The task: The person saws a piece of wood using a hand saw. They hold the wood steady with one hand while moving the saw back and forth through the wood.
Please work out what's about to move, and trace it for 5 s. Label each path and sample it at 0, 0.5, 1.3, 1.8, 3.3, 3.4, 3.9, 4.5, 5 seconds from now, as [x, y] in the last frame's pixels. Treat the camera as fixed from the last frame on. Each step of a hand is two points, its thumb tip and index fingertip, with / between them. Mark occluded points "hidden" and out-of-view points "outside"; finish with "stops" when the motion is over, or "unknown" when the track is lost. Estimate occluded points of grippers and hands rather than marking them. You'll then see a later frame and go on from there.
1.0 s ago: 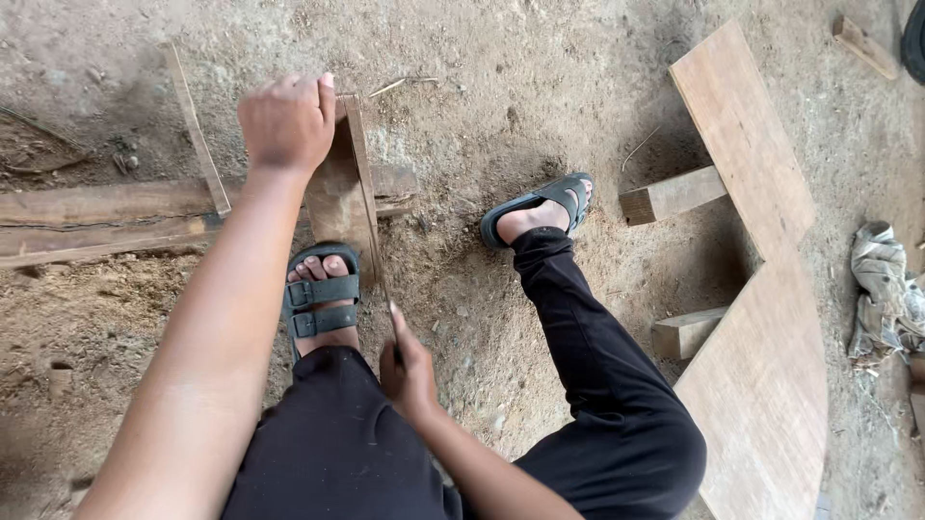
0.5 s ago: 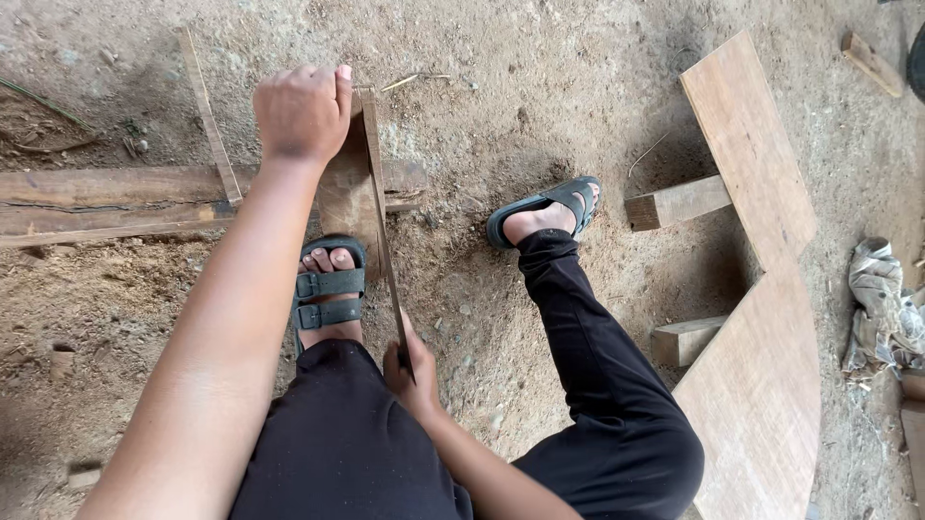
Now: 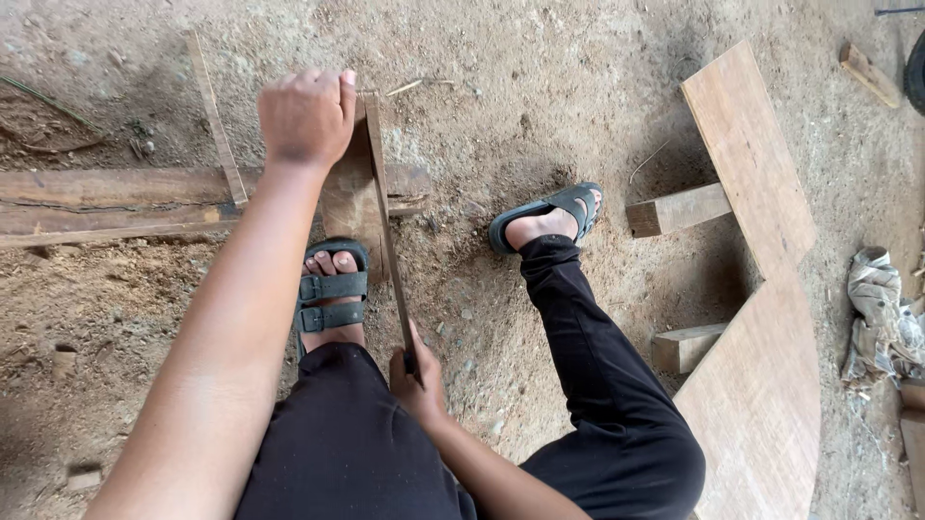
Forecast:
hand saw: [393, 263] [390, 263] [375, 156] [373, 196] [381, 210] [385, 262] [385, 269] [378, 226] [381, 222]
left hand: [349, 70]/[335, 101] [349, 64]/[333, 97] [344, 60]/[328, 94] [341, 65]/[328, 93] [340, 64]/[326, 105] [339, 68]/[323, 109] [336, 64]/[322, 101] [333, 64]/[317, 106] [335, 66]/[317, 109]
right hand: [399, 333]/[396, 308] [403, 331]/[399, 301] [377, 263]/[382, 239] [382, 295]/[393, 257] [387, 317]/[395, 281] [389, 339]/[397, 302] [394, 344]/[401, 305] [390, 323]/[399, 285] [392, 318]/[398, 279]

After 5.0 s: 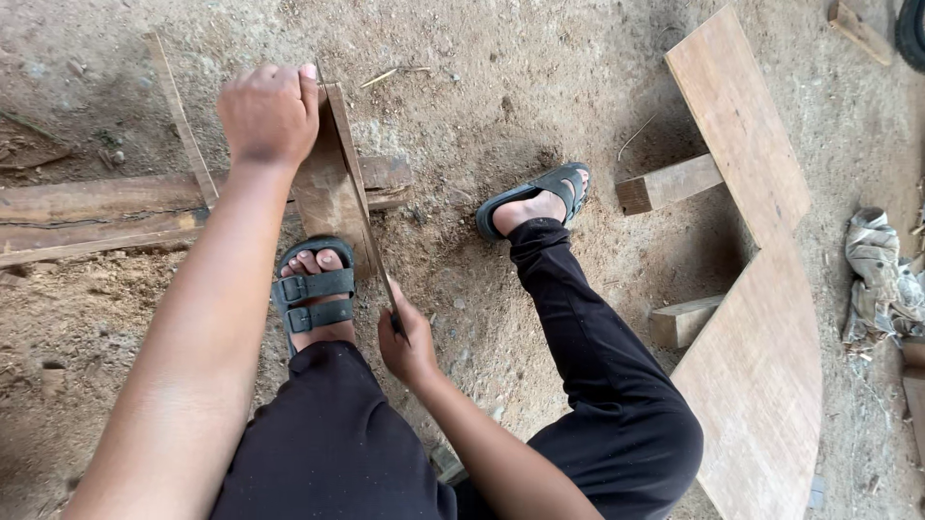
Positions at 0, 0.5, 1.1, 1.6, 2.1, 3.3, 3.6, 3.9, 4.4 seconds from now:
hand saw: [366, 220] [363, 223] [354, 195] [355, 204] [361, 194] [373, 261] [361, 212] [359, 211] [372, 259]
right hand: [384, 315]/[387, 276] [385, 320]/[388, 282] [382, 306]/[387, 268] [379, 317]/[385, 278] [389, 307]/[393, 264] [393, 335]/[392, 294] [389, 310]/[391, 268] [386, 308]/[386, 268] [400, 341]/[396, 324]

